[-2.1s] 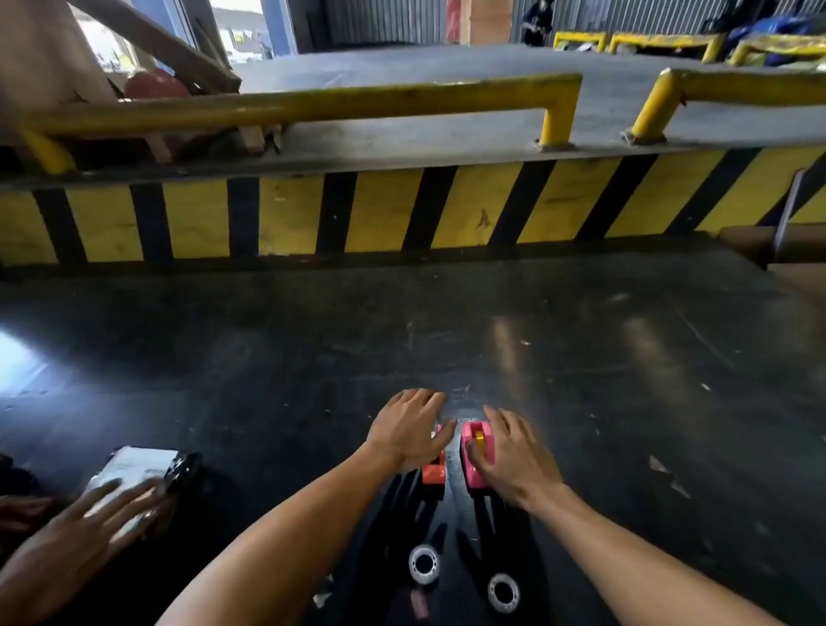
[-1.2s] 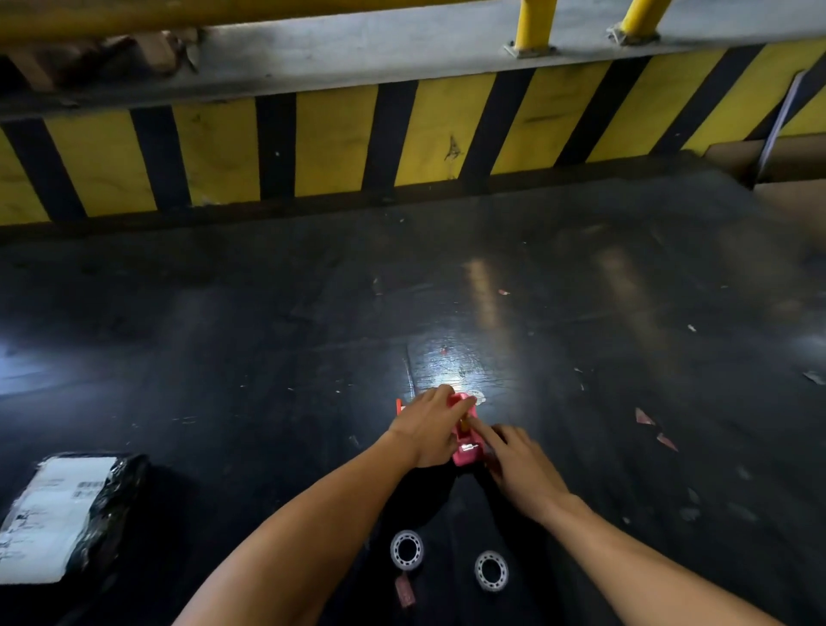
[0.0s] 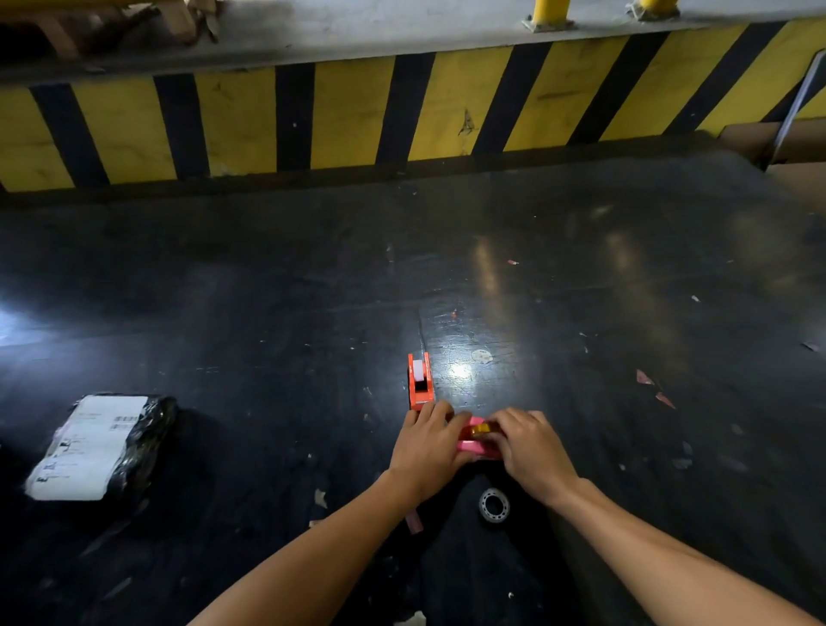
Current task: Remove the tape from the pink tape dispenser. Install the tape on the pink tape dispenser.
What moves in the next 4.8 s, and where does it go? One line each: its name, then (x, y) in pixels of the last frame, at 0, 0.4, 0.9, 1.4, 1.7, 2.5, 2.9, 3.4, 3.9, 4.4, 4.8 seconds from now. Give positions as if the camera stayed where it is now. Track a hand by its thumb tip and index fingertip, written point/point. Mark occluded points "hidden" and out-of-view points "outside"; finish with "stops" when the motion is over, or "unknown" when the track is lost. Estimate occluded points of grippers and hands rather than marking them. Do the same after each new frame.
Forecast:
pink tape dispenser: (474, 441) (481, 443) (481, 461) stops
yellow tape roll: (481, 428) (491, 419) (498, 430) (547, 482) stops
clear tape roll: (493, 505) (493, 505) (493, 505) (493, 505) (493, 505) (479, 431) (479, 423) (482, 420) (476, 431) (482, 419) (479, 426)
clear plastic tape spindle: hidden hidden (485, 435) (455, 435) (452, 439) (465, 431) (469, 424) (480, 422) (476, 434) (481, 423) hidden
left hand: (485, 450)/(468, 413) (486, 426)/(477, 404) (487, 441)/(490, 426) (462, 437)/(459, 423) (458, 439)/(454, 428) (468, 436)/(466, 420) (471, 430)/(472, 414) (475, 425)/(475, 396) (477, 435)/(471, 419) (477, 424)/(471, 400) (470, 438)/(470, 407)
right hand: (491, 433)/(487, 426) (489, 425)/(490, 423) (502, 434)/(498, 431) (546, 496)/(549, 492) (521, 476)/(532, 474) (480, 437)/(476, 411) (480, 429)/(471, 405) (499, 426)/(482, 414) (478, 438)/(484, 420) (489, 423)/(487, 408) (489, 434)/(483, 423)

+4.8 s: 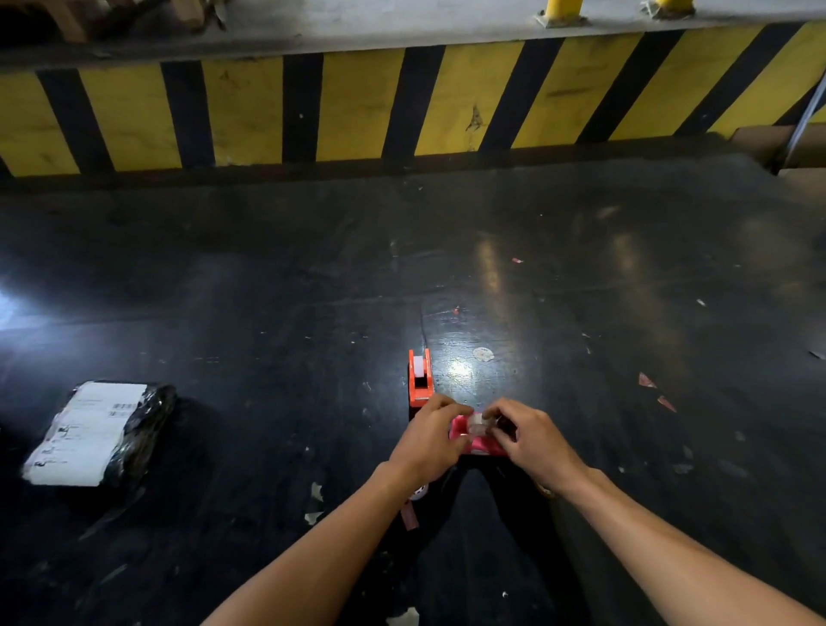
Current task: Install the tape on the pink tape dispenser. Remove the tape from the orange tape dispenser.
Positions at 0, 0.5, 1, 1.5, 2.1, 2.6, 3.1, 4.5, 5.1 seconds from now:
pink tape dispenser: (478, 440) (476, 437) (481, 439) (481, 441) (487, 441) (487, 440) (476, 435) (494, 367) (494, 367)
orange tape dispenser: (421, 378) (421, 378) (421, 378) (421, 378) (421, 378) (421, 378) (421, 378) (424, 379) (454, 420)
orange dispenser side cover: hidden hidden hidden hidden hidden hidden hidden (412, 371) (413, 408)
clear tape roll: (478, 425) (474, 426) (478, 428) (479, 426) (482, 427) (482, 427) (479, 428) (495, 358) (495, 358)
white tape roll: (419, 367) (419, 367) (419, 367) (419, 367) (419, 367) (419, 367) (419, 367) (423, 368) (449, 400)
left hand: (469, 436)/(470, 405) (472, 424)/(474, 410) (475, 426)/(478, 414) (476, 427)/(479, 415) (480, 429)/(477, 414) (482, 431)/(476, 414) (432, 409)/(431, 375) (412, 380)/(422, 371) (417, 405)/(416, 404)
right hand: (488, 433)/(482, 422) (488, 430)/(482, 426) (491, 426)/(501, 431) (490, 423)/(491, 434) (524, 434)/(531, 440) (514, 440)/(523, 439) (477, 453)/(482, 401) (434, 382)/(423, 367) (455, 408)/(457, 393)

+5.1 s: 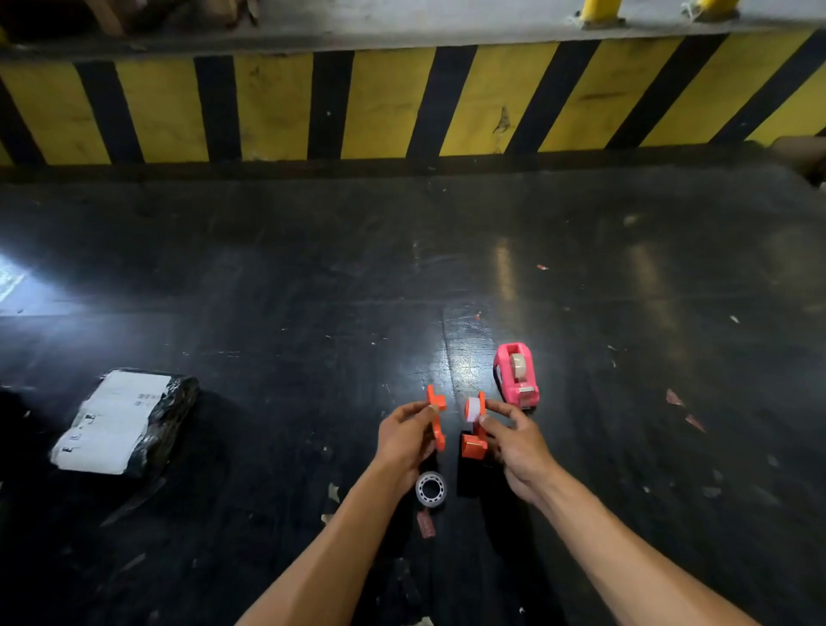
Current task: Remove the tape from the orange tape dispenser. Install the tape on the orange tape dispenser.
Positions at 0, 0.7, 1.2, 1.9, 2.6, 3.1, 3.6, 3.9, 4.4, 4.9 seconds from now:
orange tape dispenser: (476, 430) (468, 438) (498, 435) (497, 444) (485, 440) (476, 439) (478, 445) (479, 453) (492, 447) (489, 452)
orange dispenser side cover: (436, 416) (404, 423) (404, 423) (404, 423) (404, 423) (404, 423) (404, 423) (406, 419) (409, 413) (465, 444)
clear tape roll: (430, 488) (430, 488) (430, 488) (432, 490) (435, 426) (455, 404) (470, 418) (477, 427) (491, 422) (486, 429)
white tape roll: (472, 409) (461, 421) (449, 439) (449, 456) stops
left hand: (438, 411)/(436, 410) (450, 408)/(455, 412) (448, 437)/(452, 420) (422, 503)/(442, 471) (442, 423)/(425, 421) (457, 399)/(459, 412) (472, 416)/(475, 408) (436, 401)/(438, 387) (416, 411)/(410, 379) (468, 434)/(468, 397)
right hand: (477, 417)/(479, 402) (465, 428)/(466, 408) (499, 424)/(502, 407) (499, 432)/(504, 415) (486, 428)/(489, 409) (475, 429)/(482, 408) (475, 433)/(476, 400) (481, 445)/(479, 412) (495, 445)/(494, 409) (489, 445)/(490, 409)

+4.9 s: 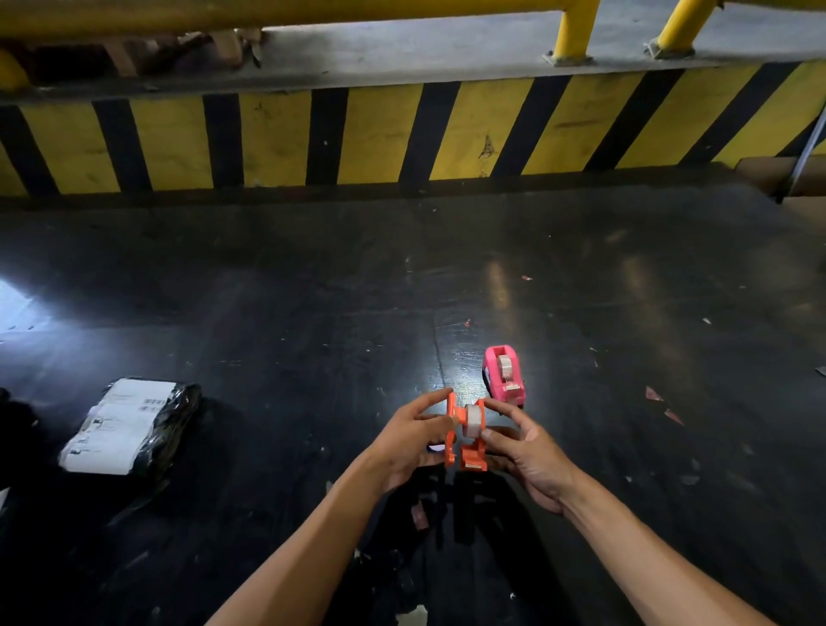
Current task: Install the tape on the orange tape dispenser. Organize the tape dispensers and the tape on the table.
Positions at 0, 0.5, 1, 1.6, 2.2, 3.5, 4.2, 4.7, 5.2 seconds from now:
orange tape dispenser: (475, 438) (476, 437) (467, 435) (467, 429) (467, 434) (462, 473) (466, 473) (462, 475) (452, 457)
clear tape roll: (474, 421) (476, 419) (473, 417) (472, 412) (461, 422) (455, 469) (457, 470) (452, 473) (456, 448)
left hand: (457, 424)/(457, 391) (460, 421)/(458, 388) (460, 416)/(459, 391) (458, 409)/(460, 390) (459, 432)/(441, 422) (458, 483)/(459, 464) (451, 483)/(455, 461) (416, 495)/(427, 435) (400, 452)/(381, 420)
right hand: (476, 433)/(477, 401) (481, 432)/(479, 402) (476, 431)/(477, 401) (475, 424)/(475, 394) (463, 458)/(460, 418) (471, 460)/(475, 467) (498, 466)/(499, 471) (511, 439)/(503, 427) (454, 470)/(446, 437)

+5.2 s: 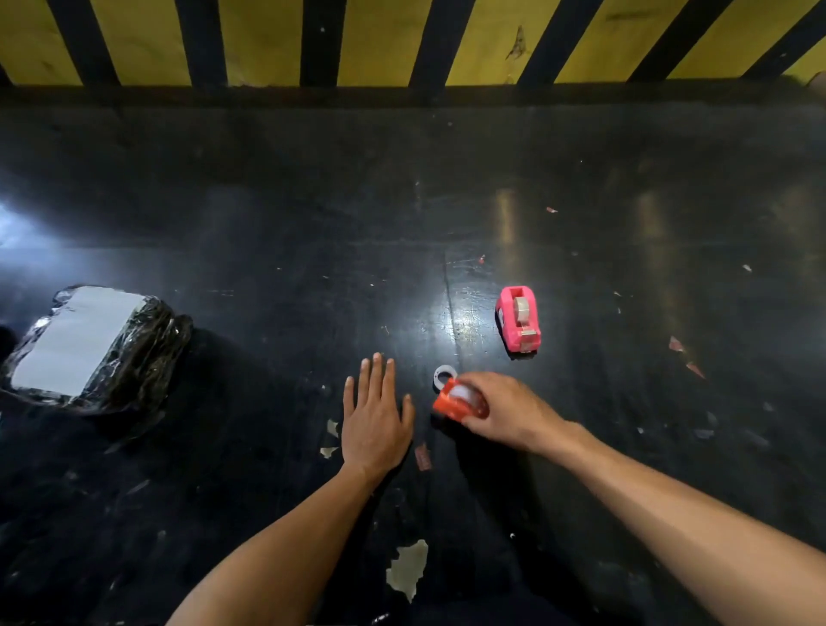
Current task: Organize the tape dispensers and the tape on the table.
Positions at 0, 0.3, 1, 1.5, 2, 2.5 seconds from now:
orange tape dispenser: (458, 401) (478, 328) (470, 317) stops
yellow tape roll: (569, 437) (569, 437) (569, 437) (547, 435) (421, 317) (422, 319)
clear tape roll: (465, 395) (484, 315) (470, 310) (470, 310) hidden hidden
white tape roll: (444, 377) (444, 377) (444, 377) (449, 363) (383, 329) (393, 334)
left hand: (404, 394)/(385, 360) (405, 395)/(386, 362) (418, 388)/(397, 354) (458, 368)/(449, 349) (388, 327)/(380, 310) (400, 334)/(382, 303)
right hand: (462, 417)/(455, 382) (467, 322)/(487, 307) (486, 316)/(497, 303) (551, 451)/(550, 423) (420, 329)/(419, 310) (421, 330)/(428, 306)

